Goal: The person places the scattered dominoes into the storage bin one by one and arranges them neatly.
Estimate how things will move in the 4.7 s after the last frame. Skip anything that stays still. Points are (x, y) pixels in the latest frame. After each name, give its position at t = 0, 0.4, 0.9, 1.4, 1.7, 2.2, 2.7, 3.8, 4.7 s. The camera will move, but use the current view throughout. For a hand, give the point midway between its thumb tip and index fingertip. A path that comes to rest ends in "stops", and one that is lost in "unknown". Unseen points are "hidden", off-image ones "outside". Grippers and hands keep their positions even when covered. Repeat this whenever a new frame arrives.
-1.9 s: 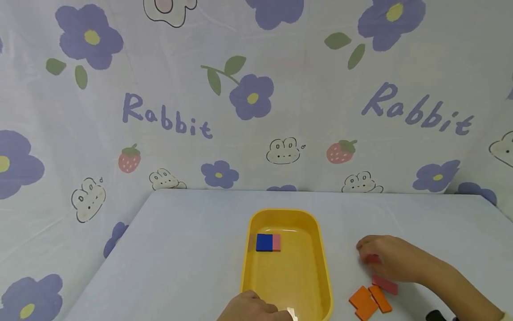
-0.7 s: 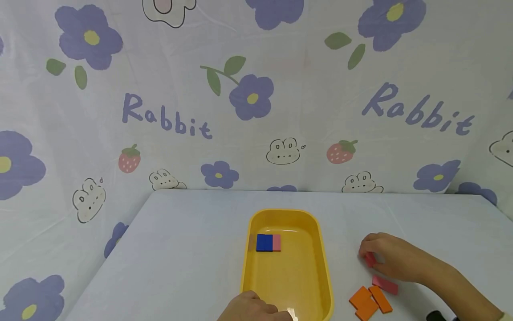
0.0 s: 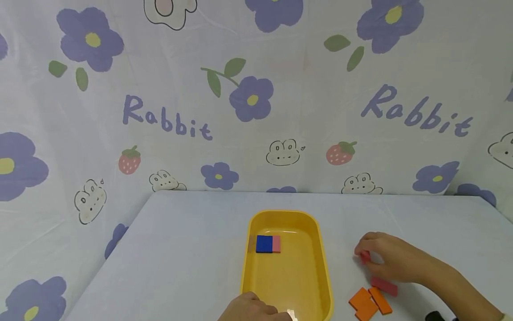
pink domino: (365, 257) (360, 253) (356, 251) (348, 248) (342, 245) (333, 243) (323, 242) (300, 242) (291, 243)
right hand: (354, 255) (350, 249) (347, 248) (340, 246) (334, 243) (326, 242) (318, 241) (297, 240) (289, 243)

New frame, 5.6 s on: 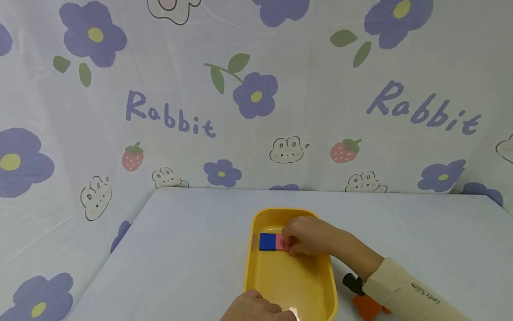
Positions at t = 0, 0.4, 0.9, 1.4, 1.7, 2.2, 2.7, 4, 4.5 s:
right hand: (290, 243) (288, 238) (301, 234) (329, 240) (346, 247) (376, 281) (377, 284) (373, 280) (367, 272)

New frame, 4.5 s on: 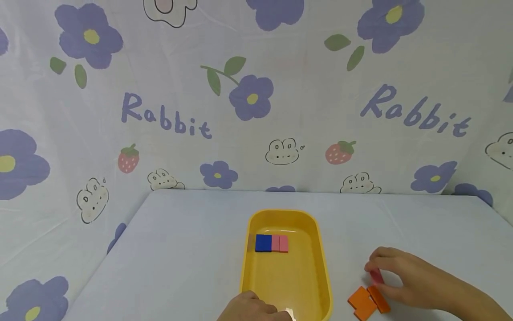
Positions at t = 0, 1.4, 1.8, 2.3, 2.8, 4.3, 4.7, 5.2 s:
pink domino: (376, 276) (327, 248) (316, 248) (304, 248) (298, 248) (292, 245) stops
right hand: (362, 272) (323, 249) (313, 248) (302, 248) (298, 247) (290, 240) stops

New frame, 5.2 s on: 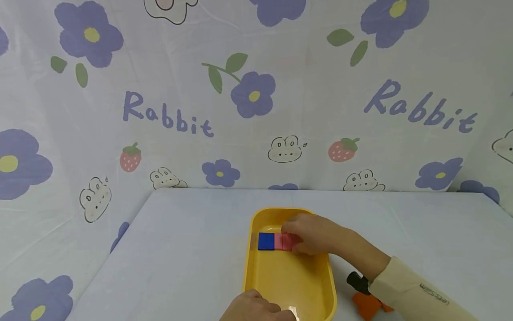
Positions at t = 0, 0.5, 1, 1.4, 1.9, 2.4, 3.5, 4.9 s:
orange domino: (360, 299) (360, 299) (360, 299) (360, 299) (360, 299) (356, 299) (354, 291) (316, 263)
right hand: (290, 236) (310, 232) (346, 256) (349, 275) (348, 289) (348, 291) (344, 286) (315, 259)

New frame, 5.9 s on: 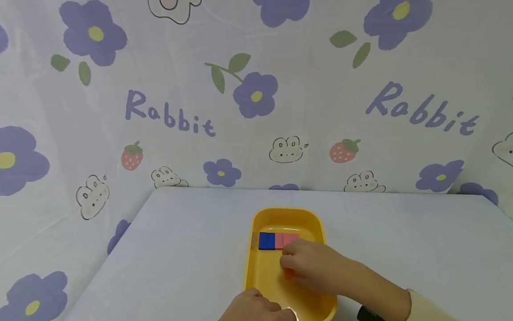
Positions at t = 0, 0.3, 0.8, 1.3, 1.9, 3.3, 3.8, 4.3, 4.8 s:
orange domino: (289, 271) (283, 273) (279, 274) (279, 275) (274, 268) (262, 259) stops
right hand: (289, 266) (282, 265) (279, 267) (280, 269) (280, 281) (273, 277) (311, 248) (361, 278) (356, 314)

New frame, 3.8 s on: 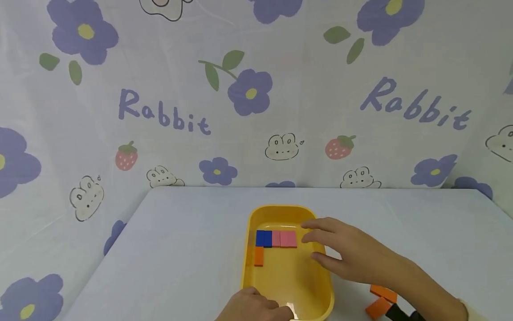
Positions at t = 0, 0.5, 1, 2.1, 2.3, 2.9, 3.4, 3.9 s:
orange domino: (378, 309) (378, 309) (375, 312) (366, 306) (359, 296) (333, 271) (312, 267) (296, 272)
right hand: (308, 245) (357, 274) (352, 309) (348, 304) (343, 299) (324, 276) (310, 268) (295, 269)

